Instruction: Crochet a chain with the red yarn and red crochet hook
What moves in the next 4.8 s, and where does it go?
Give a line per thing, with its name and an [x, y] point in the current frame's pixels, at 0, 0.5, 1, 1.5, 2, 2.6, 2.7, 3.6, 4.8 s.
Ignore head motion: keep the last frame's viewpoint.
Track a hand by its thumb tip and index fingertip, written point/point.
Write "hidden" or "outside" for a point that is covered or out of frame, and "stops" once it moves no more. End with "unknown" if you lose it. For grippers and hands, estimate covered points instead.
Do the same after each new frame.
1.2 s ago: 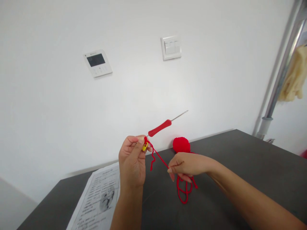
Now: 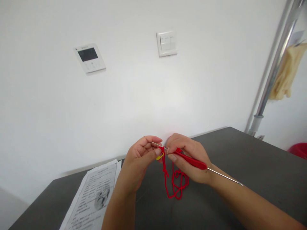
red-handled crochet hook: [192, 161] [189, 159] [189, 158] [189, 158] [190, 158] [188, 147] [189, 148] [188, 153] [188, 148]
red yarn crochet piece with yellow stitch marker: [162, 153] [159, 149] [159, 146] [160, 152] [159, 152] [161, 151] [163, 150] [160, 148] [165, 152]
left hand: [164, 149]/[161, 142] [159, 144]/[155, 138] [161, 146]/[158, 140] [164, 144]/[160, 149] [164, 144]/[161, 147] [162, 141]/[161, 149] [166, 143]/[163, 147] [162, 143]/[158, 146] [167, 146]/[164, 151]
right hand: [168, 156]/[168, 158] [168, 155]/[160, 151] [168, 152]/[161, 148] [168, 154]/[160, 150] [167, 155]/[161, 149] [164, 144]/[166, 145] [165, 144]/[167, 146] [167, 144]/[165, 146] [165, 144]/[164, 147]

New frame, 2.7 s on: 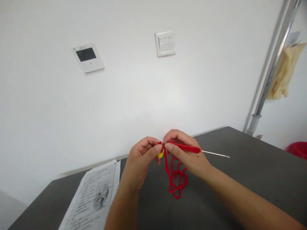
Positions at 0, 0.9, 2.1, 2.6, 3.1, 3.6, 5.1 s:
right hand: [163, 143]/[165, 146] [165, 144]/[164, 146] [164, 144]/[162, 147] [166, 146]/[167, 152] [165, 143]/[165, 149] [161, 146]/[161, 150] [164, 143]/[165, 151]

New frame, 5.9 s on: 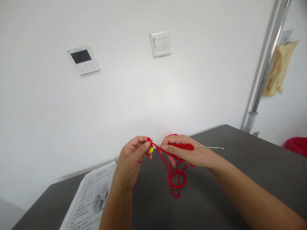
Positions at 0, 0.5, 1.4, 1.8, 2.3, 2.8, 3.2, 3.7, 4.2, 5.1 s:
red-handled crochet hook: [182, 146] [187, 140] [190, 136] [191, 135] [199, 134] [194, 134] [194, 135] [192, 134] [197, 131] [206, 138]
red yarn crochet piece with yellow stitch marker: [151, 145] [152, 146] [163, 148] [166, 153] [170, 153] [168, 150] [166, 152] [168, 154] [173, 154] [172, 148]
left hand: [154, 142]/[151, 143] [155, 143]/[153, 142] [165, 144]/[166, 149] [168, 151]/[167, 154] [168, 153]/[169, 155] [170, 148]/[168, 153] [166, 147]/[166, 153] [171, 148]/[168, 155] [176, 150]/[172, 157] [173, 147]/[172, 147]
right hand: [160, 146]/[164, 157] [163, 138]/[170, 150] [170, 127]/[170, 137] [171, 128]/[178, 139] [173, 128]/[184, 139] [172, 126]/[181, 138] [170, 126]/[179, 139] [170, 128]/[179, 140] [176, 125]/[186, 137] [180, 123]/[187, 138]

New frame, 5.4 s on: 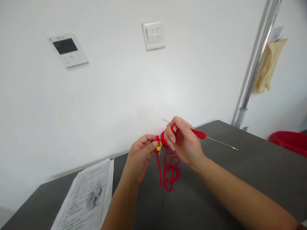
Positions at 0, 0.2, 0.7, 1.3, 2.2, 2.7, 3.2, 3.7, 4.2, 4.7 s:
red-handled crochet hook: [196, 133] [199, 130] [173, 143] [172, 146] [170, 145] [168, 141] [170, 138] [170, 143] stops
red yarn crochet piece with yellow stitch marker: [158, 143] [152, 142] [150, 143] [151, 146] [150, 143] [148, 143] [149, 145] stops
left hand: [161, 141]/[158, 140] [155, 141]/[150, 138] [151, 142]/[149, 142] [152, 144]/[149, 145] [150, 141]/[147, 143] [149, 141]/[147, 142] [149, 142]/[147, 143] [149, 141]/[148, 144] stops
right hand: [174, 118]/[176, 133] [181, 112]/[177, 121] [154, 139]/[151, 143] [153, 146]/[153, 148] [151, 140]/[152, 147] [150, 143]/[150, 144] [153, 143]/[153, 141] [150, 143]/[153, 146] [149, 143]/[153, 148] [151, 143]/[153, 148]

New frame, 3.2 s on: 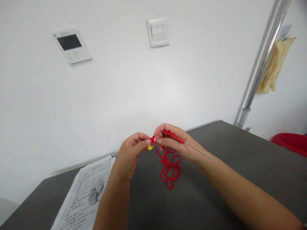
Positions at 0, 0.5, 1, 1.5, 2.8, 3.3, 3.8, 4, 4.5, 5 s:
red-handled crochet hook: [174, 137] [173, 142] [175, 142] [173, 143] [172, 144] [187, 129] [186, 129] [185, 129] [181, 137] [175, 137]
left hand: [153, 140]/[150, 141] [152, 139]/[151, 142] [152, 139]/[150, 144] [153, 140]/[150, 144] [152, 139]/[149, 142] [153, 138]/[149, 138] [156, 141]/[152, 140] [156, 140]/[152, 140] [153, 139]/[148, 138] [152, 139]/[147, 134]
right hand: [156, 140]/[157, 139] [154, 141]/[156, 144] [153, 141]/[157, 146] [154, 141]/[156, 146] [153, 143]/[154, 147] [168, 116]/[159, 138] [168, 119]/[171, 134] [168, 119]/[171, 135] [159, 140]/[160, 139] [157, 140]/[151, 137]

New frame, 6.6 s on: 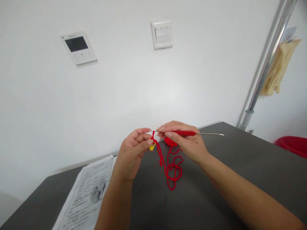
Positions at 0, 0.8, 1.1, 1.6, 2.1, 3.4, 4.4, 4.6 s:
red-handled crochet hook: [182, 133] [174, 138] [158, 179] [165, 171] stops
red yarn crochet piece with yellow stitch marker: [153, 142] [142, 134] [139, 133] [144, 136] [151, 138] [159, 140] [158, 146] [158, 143]
left hand: [156, 139]/[151, 132] [146, 133]/[141, 132] [142, 132]/[138, 131] [147, 135]/[143, 134] [153, 137]/[150, 135] [161, 143]/[160, 142] [161, 142]/[153, 133] [158, 140]/[152, 132]
right hand: [164, 134]/[160, 133] [162, 129]/[163, 150] [155, 190]/[172, 191] [156, 157]/[161, 163] [151, 149]/[158, 150] [163, 126]/[172, 139] [157, 141]/[155, 144] [158, 139]/[159, 141]

